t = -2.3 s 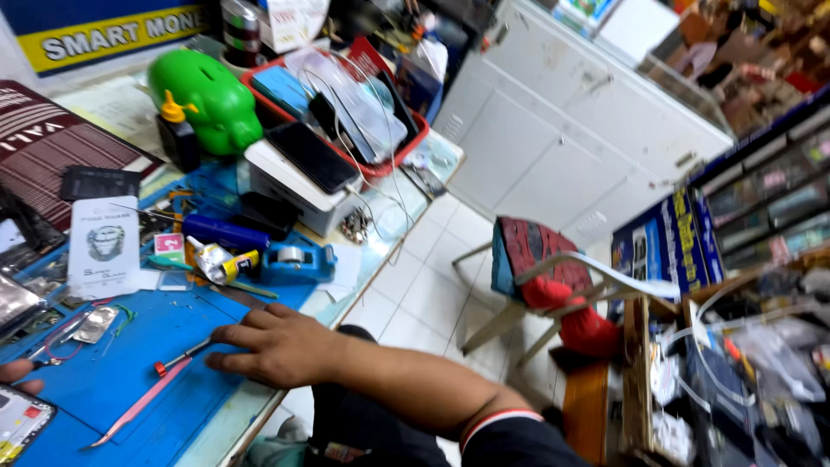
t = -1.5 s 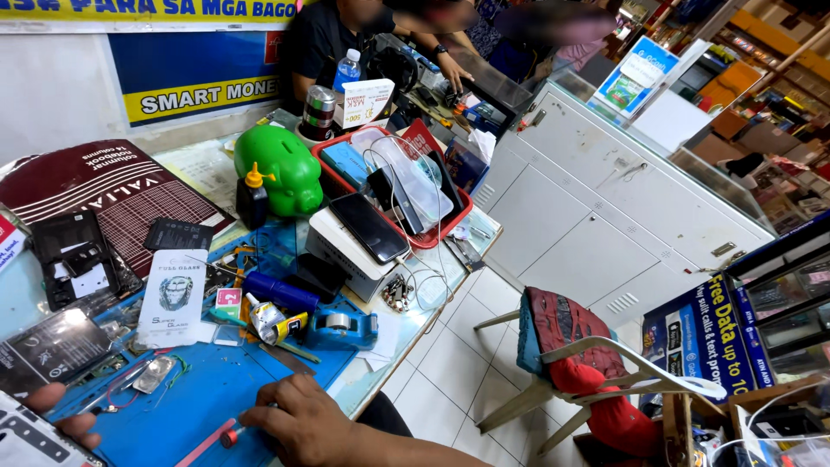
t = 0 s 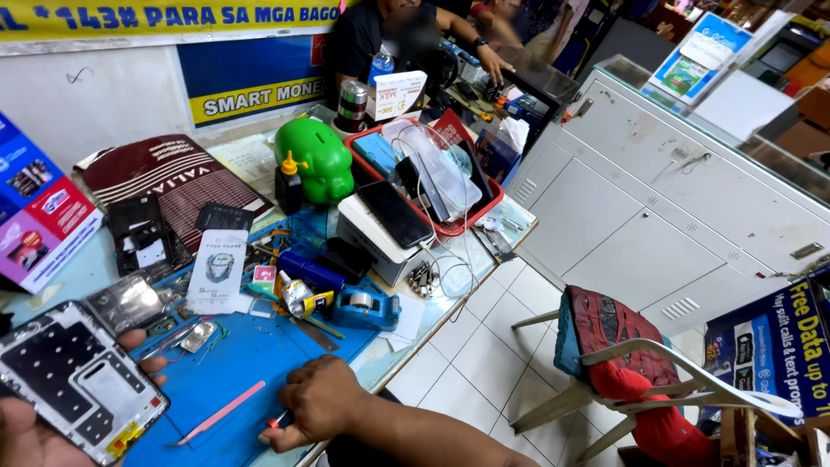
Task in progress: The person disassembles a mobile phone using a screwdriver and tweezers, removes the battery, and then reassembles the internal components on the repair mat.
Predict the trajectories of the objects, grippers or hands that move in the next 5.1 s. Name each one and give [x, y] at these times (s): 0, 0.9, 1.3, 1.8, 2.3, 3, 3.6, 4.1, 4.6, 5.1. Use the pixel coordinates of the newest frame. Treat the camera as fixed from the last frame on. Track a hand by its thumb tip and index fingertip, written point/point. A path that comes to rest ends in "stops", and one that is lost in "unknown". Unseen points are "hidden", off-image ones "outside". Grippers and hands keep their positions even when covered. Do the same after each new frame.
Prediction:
opened smartphone frame: [80, 381] [73, 384] [66, 380] [74, 376] [76, 375] [72, 378] [68, 377] [76, 376] [82, 387] [102, 367]
red-capped precision screwdriver: [283, 416] [277, 409] [282, 412] [288, 406] [286, 399] [296, 416] [293, 415] [299, 413] [298, 415] [315, 395]
left hand: [10, 389]/[91, 319] outside/[78, 320] outside/[78, 320] outside/[82, 317] outside/[85, 316] outside/[80, 319] outside/[78, 321] outside/[87, 318] outside/[107, 338] [14, 383]/[123, 314]
right hand: [269, 440]/[308, 409] [263, 439]/[302, 404] [273, 431]/[308, 407] [277, 419]/[308, 405] [270, 416]/[291, 394] [294, 427]/[288, 417] [290, 423]/[290, 413] [295, 418]/[295, 405] [293, 424]/[298, 412] [306, 392]/[303, 384]

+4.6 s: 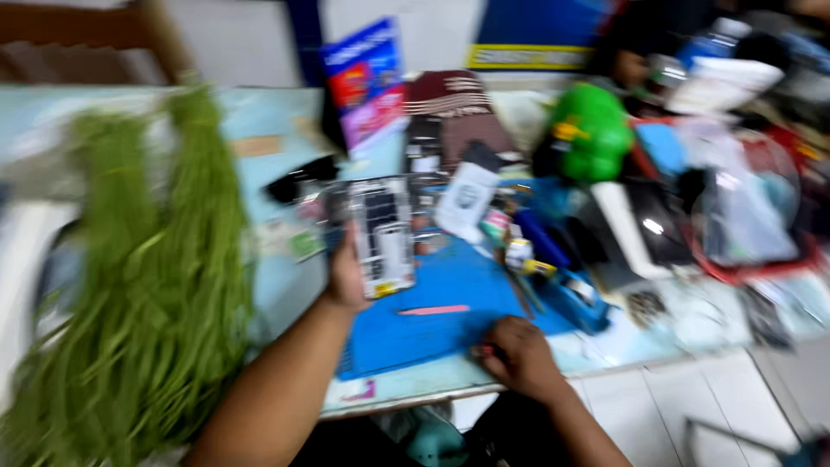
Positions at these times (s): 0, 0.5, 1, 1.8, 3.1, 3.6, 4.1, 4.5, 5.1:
opened smartphone frame: [383, 236] [401, 229] [395, 231] [394, 233] [400, 234] [398, 232] [398, 231] [399, 227] [383, 229]
red-capped precision screwdriver: [488, 350] [513, 344] [540, 344] [534, 325] [523, 342] [527, 348] [533, 340] [526, 337] [546, 334]
left hand: [346, 219]/[407, 212] [363, 212]/[423, 200] [361, 215]/[415, 198] [362, 217]/[415, 201] [366, 218]/[420, 203] [365, 217]/[419, 202] [363, 218]/[417, 200] [363, 212]/[419, 196] [347, 219]/[400, 206]
right hand: [480, 354]/[489, 348] [505, 336]/[508, 329] [521, 333]/[522, 318] [527, 325]/[527, 325] [492, 349]/[515, 358] [500, 344]/[516, 356] [500, 316]/[507, 337] [491, 310]/[498, 327] [508, 301]/[527, 322]

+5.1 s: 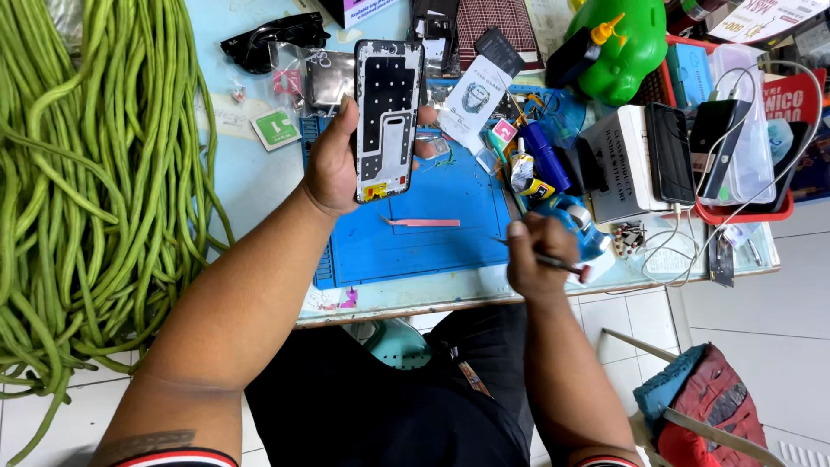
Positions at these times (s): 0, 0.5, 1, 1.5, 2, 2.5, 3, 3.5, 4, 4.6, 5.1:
opened smartphone frame: [386, 119] [379, 122] [370, 109] [370, 108] [371, 110] [375, 121] [354, 113] [372, 121] [361, 114] [351, 100] [302, 63]
red-capped precision screwdriver: [547, 259] [468, 255] [461, 276] [522, 257] [531, 270] [513, 200] [462, 140] [448, 142] [420, 137] [534, 99] [401, 228]
pink curved tweezers: [424, 222] [424, 222] [440, 243] [514, 220] [512, 223] hidden hidden hidden hidden hidden [517, 226]
left hand: [343, 98]/[410, 91] [334, 103]/[400, 95] [317, 92]/[394, 83] [322, 91]/[395, 81] [330, 96]/[396, 84] [375, 112]/[369, 90] [352, 105]/[345, 84] [356, 101]/[383, 82] [291, 73]/[371, 69] [271, 57]/[365, 52] [206, 37]/[303, 0]
right hand: [513, 222]/[528, 245] [450, 239]/[446, 221] [457, 267]/[450, 252] [517, 245]/[520, 243] [525, 244]/[532, 234] [490, 182]/[500, 177] [449, 130]/[443, 117] [453, 145]/[441, 129] [431, 151]/[435, 145] [524, 109]/[556, 102] [411, 240]/[415, 234]

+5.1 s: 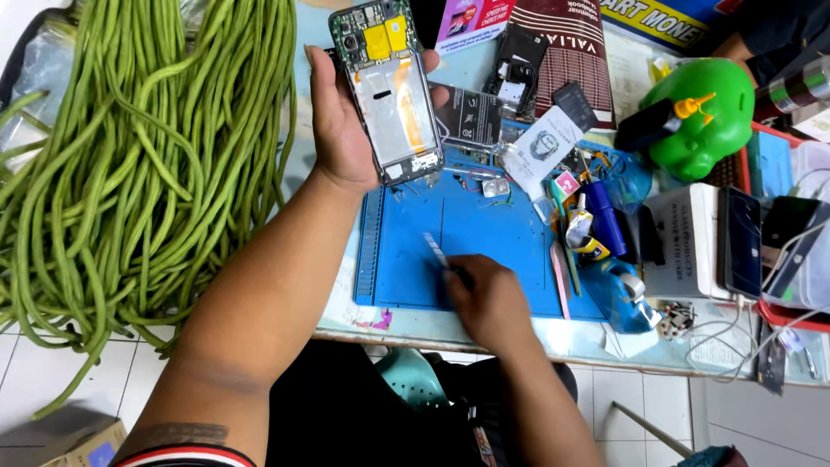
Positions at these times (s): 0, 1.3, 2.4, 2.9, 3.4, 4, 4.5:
opened smartphone frame: [388, 91] [441, 161] [390, 114] [344, 105] [295, 95] [278, 65] [299, 61]
red-capped precision screwdriver: [444, 259] [439, 214] [439, 214] [439, 214] [439, 214] [439, 214] [433, 201]
pink curved tweezers: [560, 279] [554, 271] [498, 276] stops
left hand: [306, 54]/[402, 34] [381, 97]/[473, 113] [329, 68]/[403, 76] unknown
right hand: [450, 273]/[454, 266] [540, 285]/[546, 280] [522, 401]/[518, 384] outside [484, 348]/[477, 333] [464, 328]/[461, 314] [461, 219]/[458, 203]

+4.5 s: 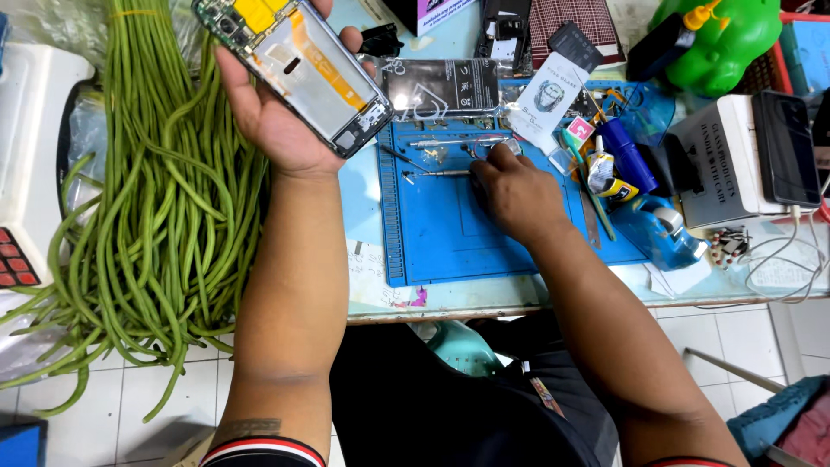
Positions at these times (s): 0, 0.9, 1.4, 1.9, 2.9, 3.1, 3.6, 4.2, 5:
opened smartphone frame: [294, 62] [316, 65] [362, 64] [415, 91] [390, 88] [405, 101] [412, 128] [410, 113] [434, 135]
red-capped precision screwdriver: [451, 173] [545, 178] stops
black phone battery: [575, 47] [575, 47] [575, 47] [575, 47] [575, 47] [575, 47] [549, 45] outside [622, 157]
left hand: [217, 54]/[293, 8] [245, 58]/[316, 24] [297, 56]/[370, 29] [360, 60]/[434, 39] [332, 66]/[400, 35] [351, 77]/[413, 42] [353, 90]/[424, 68] [350, 82]/[416, 57] [394, 95]/[459, 94]
right hand: [484, 185]/[478, 170] [552, 189]/[560, 187] [549, 280]/[552, 271] [547, 266]/[553, 257] [543, 278]/[550, 272] [585, 234]/[592, 233] [563, 51]/[580, 38] [654, 10]/outside [641, 164]/[636, 156]

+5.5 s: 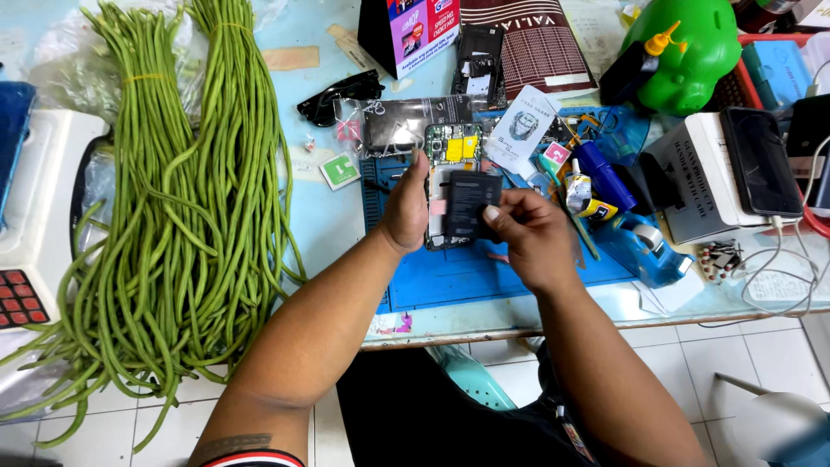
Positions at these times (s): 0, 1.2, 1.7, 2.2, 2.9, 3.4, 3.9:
opened smartphone frame: [451, 182] [464, 191] [460, 192] [475, 192] [473, 193] [469, 189] [468, 186]
left hand: [417, 149]/[480, 157] [468, 203]/[490, 165] [464, 205]/[485, 166] [480, 206]/[495, 175] [474, 210]/[492, 181] [471, 208]/[491, 177] [472, 202]/[491, 169]
right hand: [491, 214]/[490, 204] [472, 215]/[487, 168] [469, 218]/[478, 173] [496, 213]/[507, 171] [491, 213]/[493, 177] [485, 223]/[489, 178] [483, 225]/[491, 172]

